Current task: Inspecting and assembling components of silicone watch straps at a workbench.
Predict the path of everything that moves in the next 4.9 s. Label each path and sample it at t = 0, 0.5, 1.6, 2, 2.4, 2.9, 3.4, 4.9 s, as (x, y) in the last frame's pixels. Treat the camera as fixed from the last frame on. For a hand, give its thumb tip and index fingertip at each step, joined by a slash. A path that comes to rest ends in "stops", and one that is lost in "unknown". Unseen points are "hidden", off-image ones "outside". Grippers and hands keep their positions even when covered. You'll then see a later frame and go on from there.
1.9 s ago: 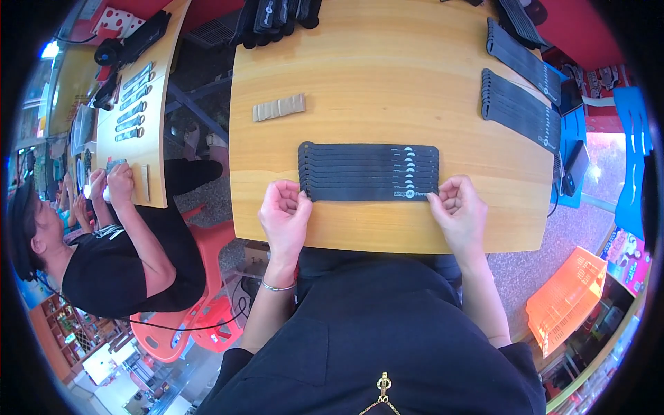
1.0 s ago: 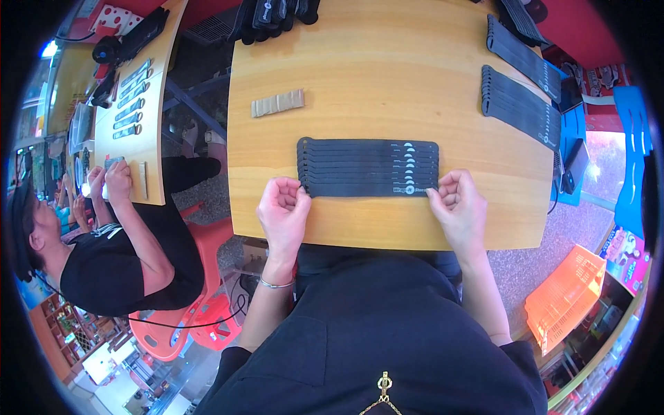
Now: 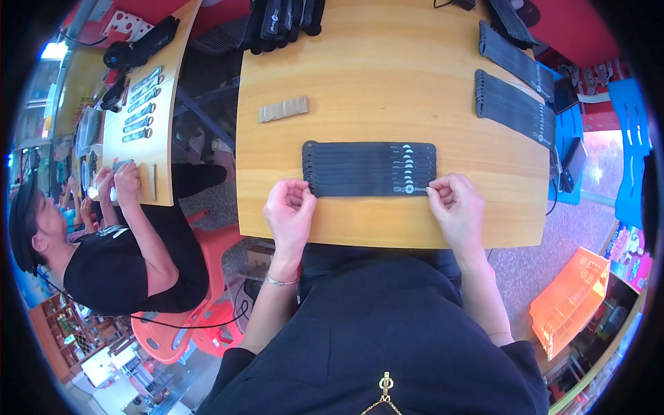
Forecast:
left hand: (311, 188)/(308, 183) (320, 196)/(306, 173) (397, 228)/(370, 178) (401, 254)/(399, 219) (391, 254)/(399, 226) (387, 248)/(398, 225) (379, 166)/(364, 126) (405, 239)/(418, 216)
right hand: (435, 187)/(439, 185) (439, 190)/(441, 175) (419, 226)/(431, 187) (390, 187)/(400, 135) (331, 175)/(327, 129) (348, 175)/(342, 131) (385, 140)/(404, 81) (427, 138)/(441, 139)

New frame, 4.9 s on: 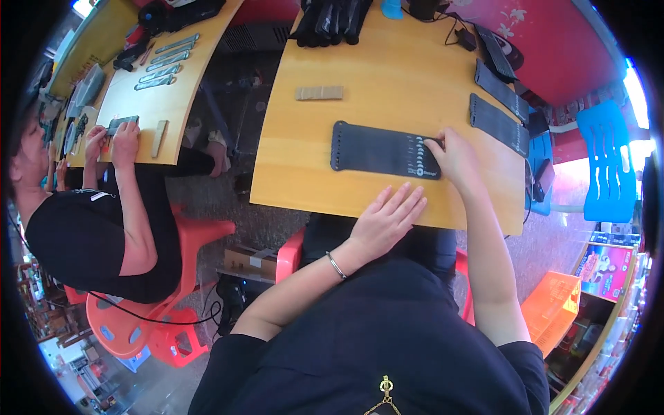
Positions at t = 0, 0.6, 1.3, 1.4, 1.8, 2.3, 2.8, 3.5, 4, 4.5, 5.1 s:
sheet of overlapping black straps: (386, 150) (392, 152) (367, 105) (382, 159) (380, 166) (375, 169) (321, 166) (321, 171) (320, 170) (330, 174) (362, 137)
left hand: (412, 221)/(427, 197) (411, 217)/(428, 196) (340, 212)/(388, 154) (254, 167)/(339, 127) (322, 153)/(331, 158) (305, 153)/(323, 160) (254, 162)/(272, 168) (329, 180)/(320, 147) (337, 192)/(324, 150) (304, 198)/(320, 165) (320, 135)/(347, 108)
right hand: (434, 137)/(444, 141) (430, 141)/(435, 133) (447, 89)/(467, 33) (439, 142)/(455, 93) (447, 128)/(441, 133) (446, 132)/(439, 144) (395, 135)/(396, 125) (325, 200)/(330, 149) (347, 160)/(354, 127) (354, 168)/(354, 132) (406, 126)/(405, 104)

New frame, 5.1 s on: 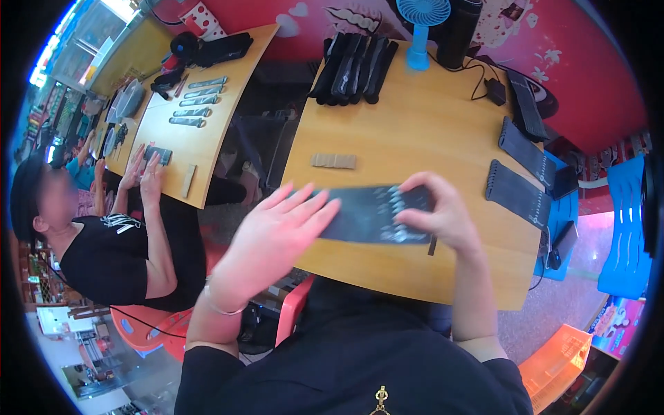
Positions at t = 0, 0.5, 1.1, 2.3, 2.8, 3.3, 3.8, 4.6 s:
sheet of overlapping black straps: (363, 215) (416, 178) (413, 178) hidden (413, 180) stops
small brown cardboard strip: (334, 161) (341, 160) (345, 162) stops
left hand: (315, 224)/(341, 200) (340, 169)/(346, 143) (343, 172)/(347, 161) (350, 174)/(353, 168) unknown
right hand: (402, 213)/(407, 187) (453, 189)/(462, 169) (370, 181)/(373, 154) unknown

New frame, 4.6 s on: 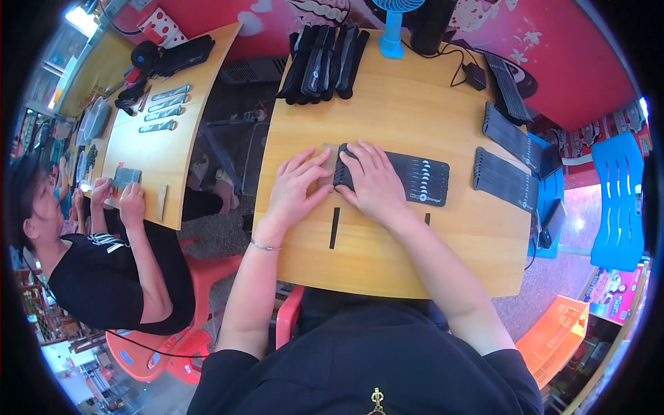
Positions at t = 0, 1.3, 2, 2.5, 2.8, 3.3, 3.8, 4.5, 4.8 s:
sheet of overlapping black straps: (396, 176) (393, 178) (408, 172) (508, 242) (486, 256) (511, 258) (488, 249) (525, 233) (545, 227)
left hand: (330, 186)/(329, 173) (327, 177)/(328, 163) (315, 166)/(314, 153) (343, 224)/(347, 218) (375, 314)/(382, 311) (373, 292)/(380, 288) (362, 280)/(375, 283) (358, 276)/(375, 281) (358, 276)/(375, 283)
right hand: (343, 185)/(350, 151) (364, 175)/(372, 134) (436, 200)/(450, 190) (530, 263)/(529, 261) (515, 268)/(514, 265) (541, 275)/(537, 273) (518, 242)/(529, 229) (520, 254)/(530, 236) (536, 242)/(538, 230)

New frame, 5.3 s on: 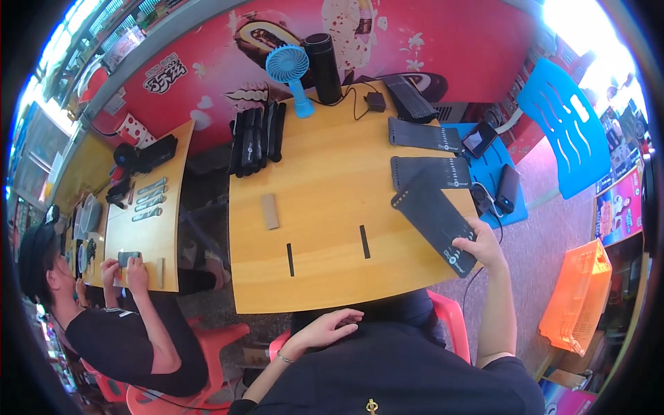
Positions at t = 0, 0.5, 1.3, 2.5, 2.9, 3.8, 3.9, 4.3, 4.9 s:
sheet of overlapping black straps: (436, 220) (458, 183) (471, 185) (443, 159) stops
left hand: (358, 327)/(364, 313) outside/(194, 397) (359, 290)/(348, 260) outside unknown
right hand: (457, 237)/(458, 223) (469, 199)/(469, 192) (479, 199)/(481, 190) (414, 214)/(415, 204) (412, 213)/(413, 211) stops

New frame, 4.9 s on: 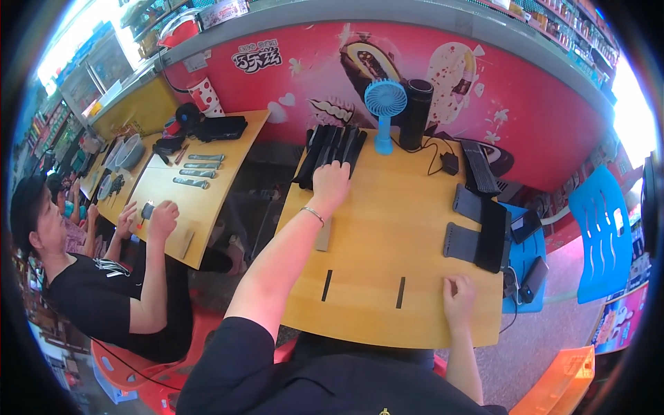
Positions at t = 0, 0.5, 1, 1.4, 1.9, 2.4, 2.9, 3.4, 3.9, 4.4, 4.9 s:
narrow bundle of black straps: (355, 151) (355, 151) (355, 151) (355, 151) (362, 169) (361, 173) (401, 229) (398, 234) (354, 305) (348, 315) (339, 321)
pile of black strap bundles: (328, 154) (329, 157) (337, 176) (336, 171) (326, 167) (325, 166) (315, 157) (317, 166) stops
left hand: (351, 177)/(346, 170) (349, 177)/(353, 166) (358, 192)/(350, 160) (355, 193)/(341, 159) (351, 184)/(335, 157) (350, 181)/(343, 161) (338, 167)/(330, 149) (347, 209)/(328, 184) (335, 296)/(334, 268) (320, 306)/(320, 285) (326, 307)/(325, 285)
right hand: (450, 279)/(452, 279) (450, 279)/(451, 278) (441, 267)/(443, 265) (369, 206)/(376, 189) (356, 173)/(354, 182) (356, 174)/(352, 180) (410, 248)/(407, 241) (406, 252)/(405, 260) (388, 319)/(386, 300) (399, 328)/(398, 310) (407, 316)/(407, 298)

